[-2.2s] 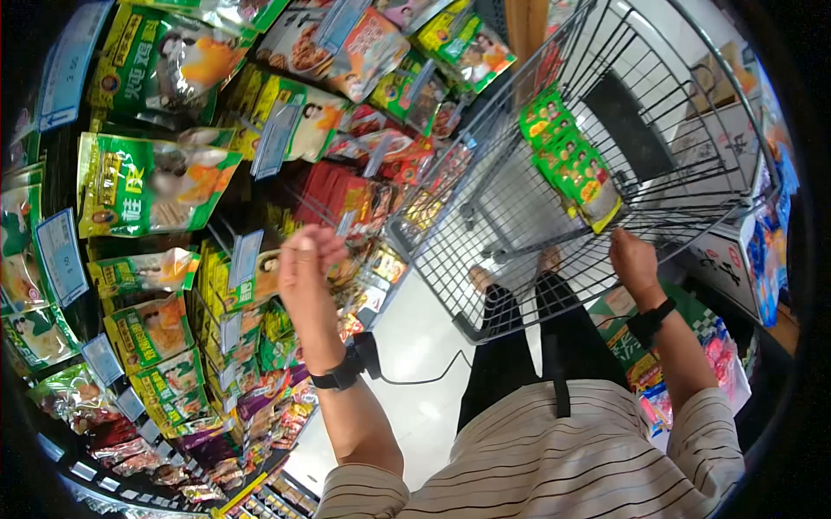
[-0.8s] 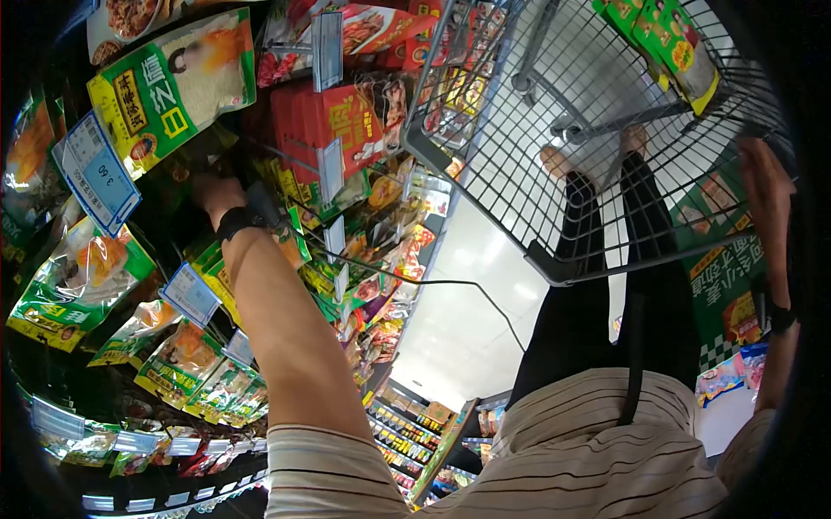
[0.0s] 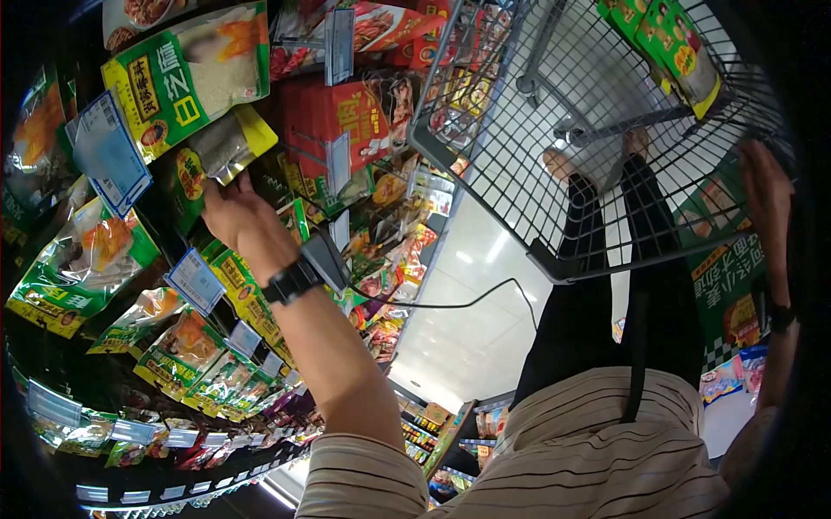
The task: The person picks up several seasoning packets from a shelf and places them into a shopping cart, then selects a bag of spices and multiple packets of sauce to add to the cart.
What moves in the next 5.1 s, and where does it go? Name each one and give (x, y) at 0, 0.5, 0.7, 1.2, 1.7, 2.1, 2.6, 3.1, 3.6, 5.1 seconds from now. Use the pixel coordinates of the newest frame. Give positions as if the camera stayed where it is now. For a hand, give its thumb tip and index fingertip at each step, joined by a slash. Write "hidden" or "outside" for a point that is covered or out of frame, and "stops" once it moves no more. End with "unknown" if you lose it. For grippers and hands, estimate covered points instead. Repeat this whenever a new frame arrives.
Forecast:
green and yellow stew seasoning packet: (214, 158) (250, 183) (259, 219) (330, 250) (369, 283) (374, 282) (368, 282) (368, 295) (375, 307) (364, 299)
green and yellow stew seasoning packet: hidden hidden hidden hidden hidden hidden hidden (220, 169) (218, 170) (232, 199)
left hand: (204, 184)/(209, 164) (255, 246)/(261, 231) (268, 276)/(265, 257) (330, 302)/(327, 278) (363, 321)/(364, 300) (368, 323)/(369, 300) (362, 322)/(363, 303) (363, 332)/(362, 311) (371, 344)/(371, 320) (362, 335)/(360, 312)
right hand: (751, 164)/(749, 140) (749, 160)/(747, 147) (746, 185)/(740, 167) (286, 208)/(283, 181) (197, 168)/(196, 148) (204, 115)/(208, 93) (196, 102)/(204, 81) (193, 183)/(203, 173) (199, 153)/(196, 131) (243, 175)/(240, 137)

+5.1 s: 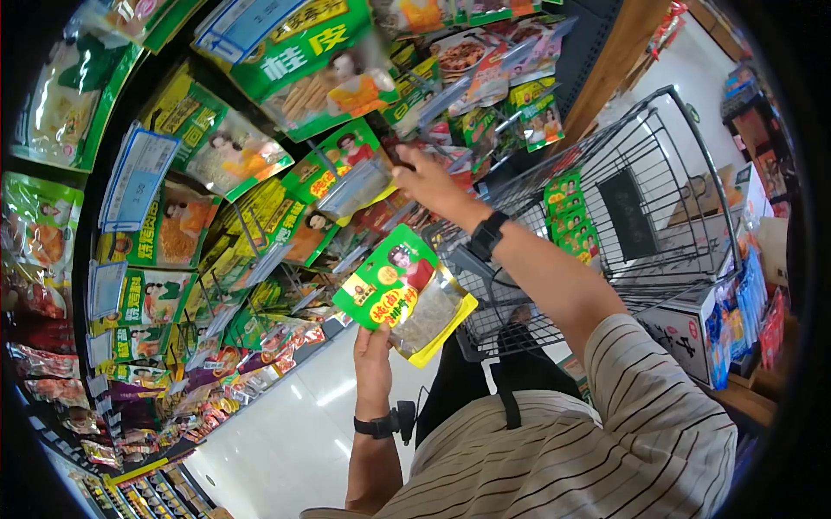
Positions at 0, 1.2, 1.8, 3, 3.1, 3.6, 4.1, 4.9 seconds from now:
green and yellow stew seasoning packet: (405, 295) (570, 233) (585, 246) (583, 258) (588, 261) (630, 266) (632, 256) (639, 257)
left hand: (383, 325)/(385, 308) (552, 256)/(548, 245) (550, 260)/(541, 253) (578, 256)/(574, 255) (586, 258)/(581, 257) (630, 262)/(628, 264) (638, 260)/(637, 270) (586, 260)/(582, 257)
right hand: (394, 170)/(396, 152) (600, 224)/(588, 218) (614, 244)/(603, 239) (664, 270)/(661, 265) (664, 269)/(662, 265) (634, 279)/(631, 259) (647, 277)/(644, 271) (654, 281)/(654, 273)

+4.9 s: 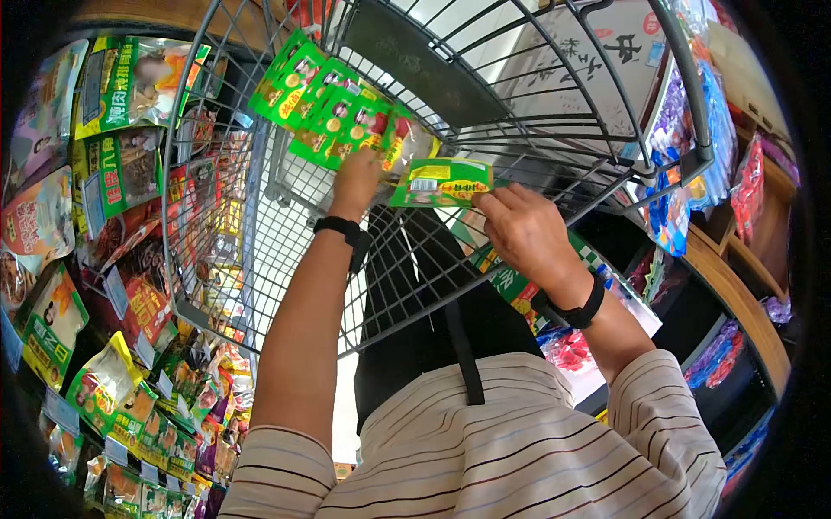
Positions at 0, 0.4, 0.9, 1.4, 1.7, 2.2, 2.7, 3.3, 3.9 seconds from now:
green and yellow stew seasoning packet: (443, 183) (446, 194) (443, 193) (442, 192) (442, 191) (441, 191) (441, 191) (441, 193) (454, 202)
small bunch of green seasoning packets: (400, 140) (397, 144) (402, 142) (384, 143) (392, 148) (379, 146) (388, 147) (395, 146) (414, 168)
left hand: (380, 165)/(373, 162) (363, 161)/(358, 154) (377, 166)/(373, 149) (336, 152)/(321, 138) (351, 169)/(348, 166) (338, 148)/(330, 151) (356, 157)/(353, 151) (366, 153)/(363, 146) (414, 206)/(419, 195)

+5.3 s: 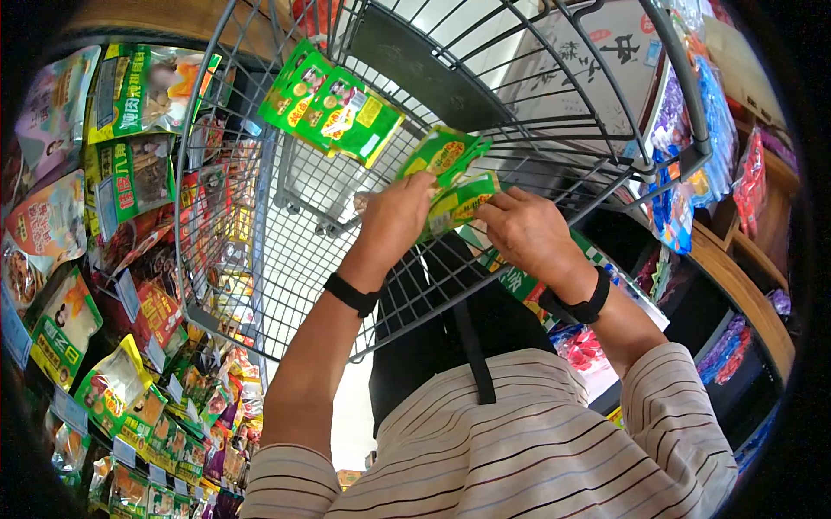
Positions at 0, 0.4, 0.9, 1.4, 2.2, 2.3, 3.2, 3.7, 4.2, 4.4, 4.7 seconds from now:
green and yellow stew seasoning packet: (461, 205) (457, 200) (452, 193) (447, 187) (428, 170) (429, 166) (423, 140) (448, 174) (473, 191) (490, 206) (483, 200)
small bunch of green seasoning packets: (441, 158) (443, 180) (442, 181) (385, 174) (348, 196) (351, 197) (349, 205) (363, 190) (369, 182) (385, 182) (388, 161)
left hand: (428, 194)/(432, 177) (443, 231)/(463, 219) (468, 238)/(470, 218) (365, 211)/(357, 175) (337, 224)/(333, 213) (343, 226)/(339, 216) (354, 227)/(355, 205) (375, 205)/(373, 190) (382, 196)/(381, 185) (393, 194)/(392, 182) (383, 162)/(383, 149)
right hand: (493, 229)/(486, 217) (498, 226)/(484, 211) (499, 227)/(484, 213) (499, 212)/(491, 201) (463, 195)/(455, 188) (461, 189)/(450, 183) (424, 185)/(418, 161) (459, 218)/(450, 206) (510, 262)/(498, 244) (525, 277)/(517, 256) (518, 271)/(514, 253)

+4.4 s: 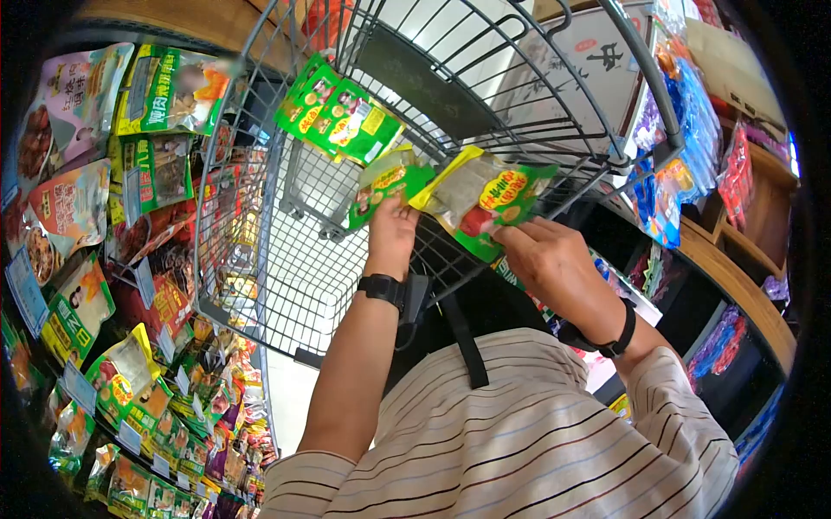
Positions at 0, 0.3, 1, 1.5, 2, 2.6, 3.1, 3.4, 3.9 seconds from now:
green and yellow stew seasoning packet: (483, 200) (476, 195) (414, 156) (395, 159) (400, 168) stops
small bunch of green seasoning packets: (388, 184) (391, 166) (363, 184) stops
left hand: (397, 193)/(395, 183) (387, 165)/(387, 154) (342, 119)/(352, 113) (328, 154)/(335, 156) (295, 196)/(304, 192) (114, 386)/(110, 373) (87, 358)/(80, 346) (91, 334)/(82, 337) (77, 314)/(73, 310)
right hand: (514, 255)/(505, 236) (506, 249)/(502, 233) (412, 179)/(411, 180) (386, 153)/(382, 150) (436, 174)/(448, 170) (403, 289)/(403, 280) (385, 305)/(383, 294) (364, 313)/(358, 302) (240, 337)/(236, 325)

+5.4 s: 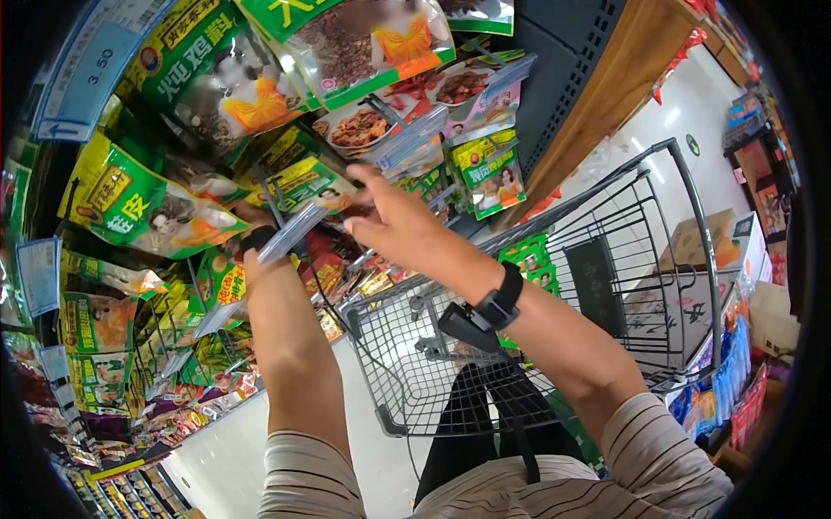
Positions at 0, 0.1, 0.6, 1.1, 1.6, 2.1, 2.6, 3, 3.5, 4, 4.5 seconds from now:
green and yellow white sesame packet: (304, 188) (301, 186) (298, 187) (300, 195) (297, 192) (295, 192) (297, 190) (295, 192) (301, 192) (296, 196) (295, 209)
left hand: (257, 187)/(263, 182) (259, 189)/(265, 183) (265, 196)/(271, 188) (271, 208)/(275, 198) (271, 216)/(274, 199) (278, 221)/(263, 210) (282, 232)/(278, 221) (282, 226)/(283, 212) (290, 238)/(288, 219) (293, 204)/(288, 212) (284, 219)/(283, 214)
right hand: (351, 222)/(354, 169) (344, 214)/(358, 156) (335, 215)/(340, 167) (332, 229)/(339, 195) (330, 231)/(332, 199) (333, 230)/(340, 203) (332, 232)/(334, 207) (335, 226)/(339, 203) (334, 232)/(332, 210) (333, 230)/(331, 211) (344, 205)/(336, 196)

